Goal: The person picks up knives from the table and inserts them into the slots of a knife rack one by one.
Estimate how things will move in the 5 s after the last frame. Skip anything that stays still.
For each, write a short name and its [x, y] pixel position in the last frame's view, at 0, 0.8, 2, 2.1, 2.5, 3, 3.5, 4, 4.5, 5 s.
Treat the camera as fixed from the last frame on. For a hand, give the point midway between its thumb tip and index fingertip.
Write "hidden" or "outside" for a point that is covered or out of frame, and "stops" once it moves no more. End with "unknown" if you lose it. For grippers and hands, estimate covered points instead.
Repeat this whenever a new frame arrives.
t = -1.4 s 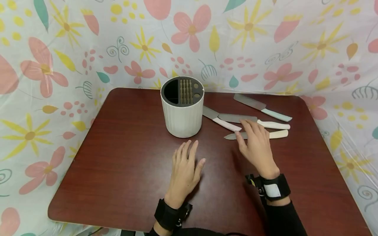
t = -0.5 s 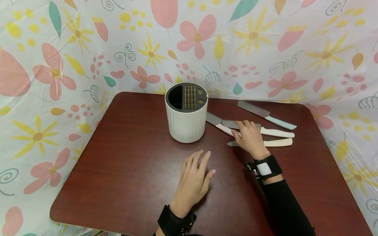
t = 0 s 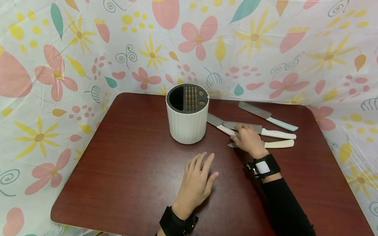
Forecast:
knife with pale pink handle: [220, 126] [219, 125] [223, 112] [225, 112] [231, 108] [237, 109] [239, 112] [243, 120] [242, 124] [234, 124]
left hand: [222, 164] [222, 163] [224, 160] [225, 158] [226, 150] [231, 139] [237, 132] [245, 125] [243, 128] [231, 129]
right hand: [239, 132] [241, 134] [244, 110] [245, 109] [252, 106] [256, 103] [256, 107] [253, 114] [241, 117] [233, 118]

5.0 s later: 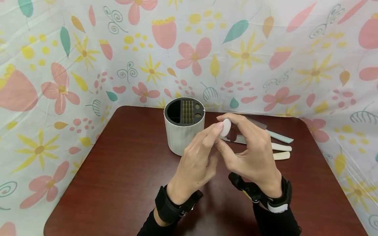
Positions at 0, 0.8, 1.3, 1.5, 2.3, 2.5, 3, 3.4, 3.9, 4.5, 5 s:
knife with pale pink handle: [224, 132] [201, 138] [182, 127] [178, 123] [173, 110] [173, 108] [176, 102] [178, 96] [178, 93] stops
left hand: [223, 138] [209, 132] [183, 118] [177, 114] [168, 104] [172, 104] [176, 94] [178, 89] [179, 85] [180, 84] [182, 85]
right hand: [223, 127] [224, 121] [216, 111] [212, 112] [196, 116] stops

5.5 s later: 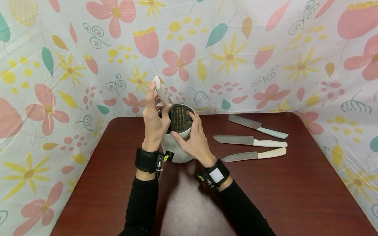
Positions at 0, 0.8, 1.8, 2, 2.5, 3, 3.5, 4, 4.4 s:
knife with pale pink handle: [167, 102] [170, 105] [172, 108] [171, 108] [173, 108] [174, 104] [172, 104] [173, 104] [171, 99]
left hand: [169, 93] [174, 95] [176, 98] [177, 98] [179, 98] [180, 94] [178, 94] [177, 93] [176, 90]

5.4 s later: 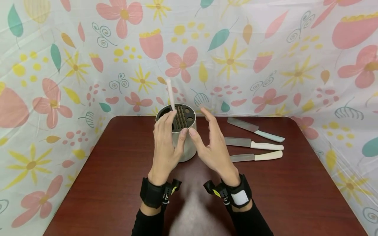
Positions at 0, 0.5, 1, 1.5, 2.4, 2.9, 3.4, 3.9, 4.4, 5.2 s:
left hand: [187, 119] [192, 138] [196, 152] [202, 161] [216, 172] [227, 178] [232, 183] [237, 186] [242, 194] [247, 209]
right hand: [201, 119] [215, 135] [220, 146] [236, 146] [263, 140] [274, 138] [280, 137] [286, 133] [285, 135] [281, 138]

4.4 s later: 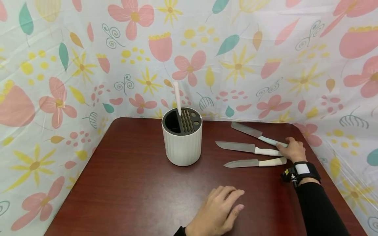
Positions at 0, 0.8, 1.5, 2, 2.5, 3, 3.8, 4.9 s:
knife with light blue handle: [260, 136] [260, 136] [260, 136] [261, 134] [263, 129] [260, 122] [261, 116] [246, 115]
left hand: [249, 200] [254, 216] [255, 218] [255, 218] [255, 215] [250, 205] [239, 184] [234, 162]
right hand: [289, 141] [285, 143] [284, 147] [286, 141] [289, 133] [285, 119] [281, 110] [265, 105]

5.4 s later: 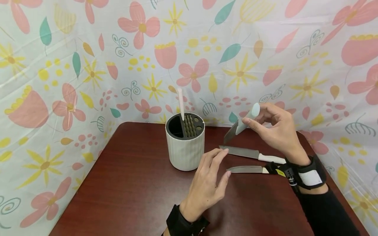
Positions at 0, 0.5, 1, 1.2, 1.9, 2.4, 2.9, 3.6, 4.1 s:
knife with light blue handle: [238, 128] [229, 138] [228, 143] [228, 147] [226, 150] [222, 157] [218, 162] [205, 168] [196, 163]
left hand: [234, 161] [234, 157] [234, 157] [234, 157] [234, 162] [230, 164] [222, 167] [214, 167] [206, 162]
right hand: [254, 119] [242, 131] [238, 143] [237, 146] [231, 153] [228, 159] [222, 165] [211, 161] [207, 131]

